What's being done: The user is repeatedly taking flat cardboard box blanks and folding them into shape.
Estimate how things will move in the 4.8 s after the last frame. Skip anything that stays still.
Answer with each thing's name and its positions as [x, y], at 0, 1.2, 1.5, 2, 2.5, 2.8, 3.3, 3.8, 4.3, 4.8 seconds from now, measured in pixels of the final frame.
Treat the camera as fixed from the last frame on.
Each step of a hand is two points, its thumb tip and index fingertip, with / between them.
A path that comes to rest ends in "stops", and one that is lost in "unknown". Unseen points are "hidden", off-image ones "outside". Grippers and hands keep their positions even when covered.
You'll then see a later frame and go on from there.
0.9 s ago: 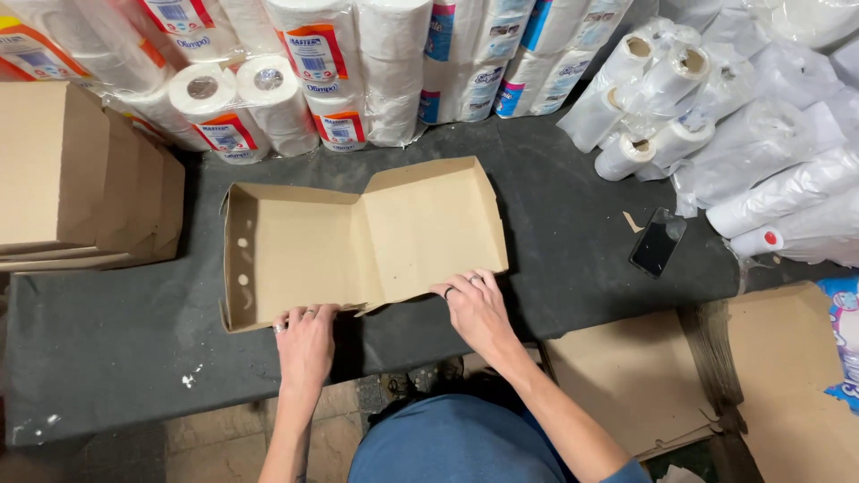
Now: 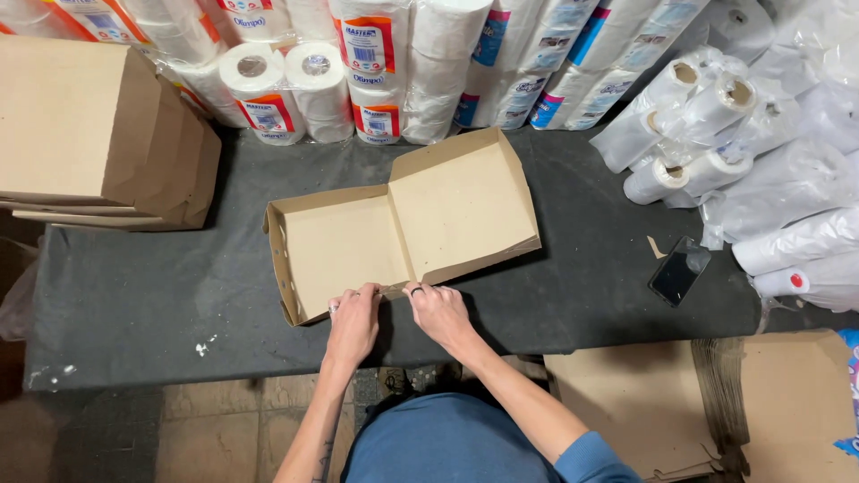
brown cardboard box with hinged lid: [400, 228] [428, 229] [415, 245] [428, 209] [427, 213] [427, 211] [419, 203] [423, 203] [426, 201] [431, 209]
left hand: [378, 298]/[381, 295] [383, 354]/[395, 353] [391, 364]/[425, 356] [463, 326]/[447, 323] [449, 319]/[447, 320] [419, 332]/[415, 312] [374, 332]/[377, 328] [393, 323]/[394, 323] [377, 327]/[383, 321] [377, 332]/[386, 321]
right hand: [409, 292]/[413, 296] [461, 281]/[464, 273] [475, 275]/[478, 271] [474, 293]/[476, 279] [474, 329]/[470, 327] [464, 328]/[464, 329] [482, 309]/[480, 304] [482, 309]/[484, 310] [472, 286]/[479, 262] [480, 225]/[497, 194]

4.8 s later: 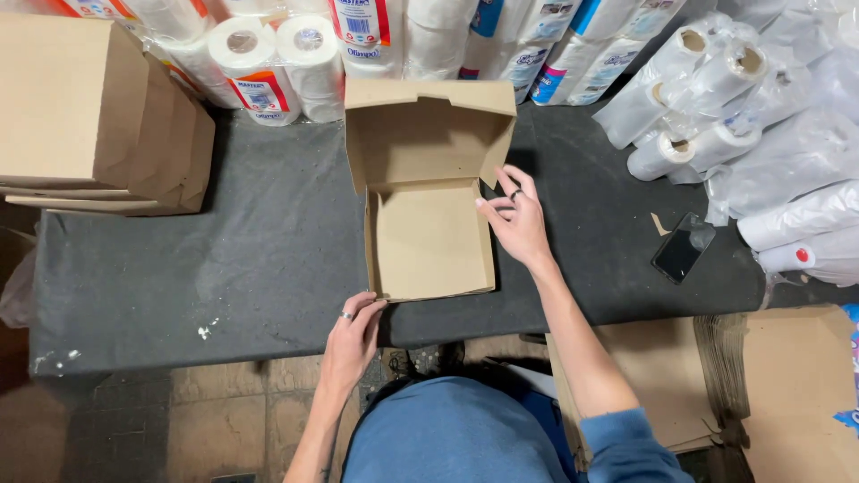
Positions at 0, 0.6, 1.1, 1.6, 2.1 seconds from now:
brown cardboard box with hinged lid: [428, 188] [429, 242] [429, 244] [420, 247] [337, 249]
left hand: [376, 313]/[385, 302] [338, 274]/[362, 280] [380, 289]/[367, 288] [377, 292]/[361, 287] [315, 308]/[294, 294]
right hand: [478, 203]/[496, 172] [508, 261]/[496, 264] [494, 267]/[498, 266] [477, 281]/[482, 275] [417, 332]/[413, 299]

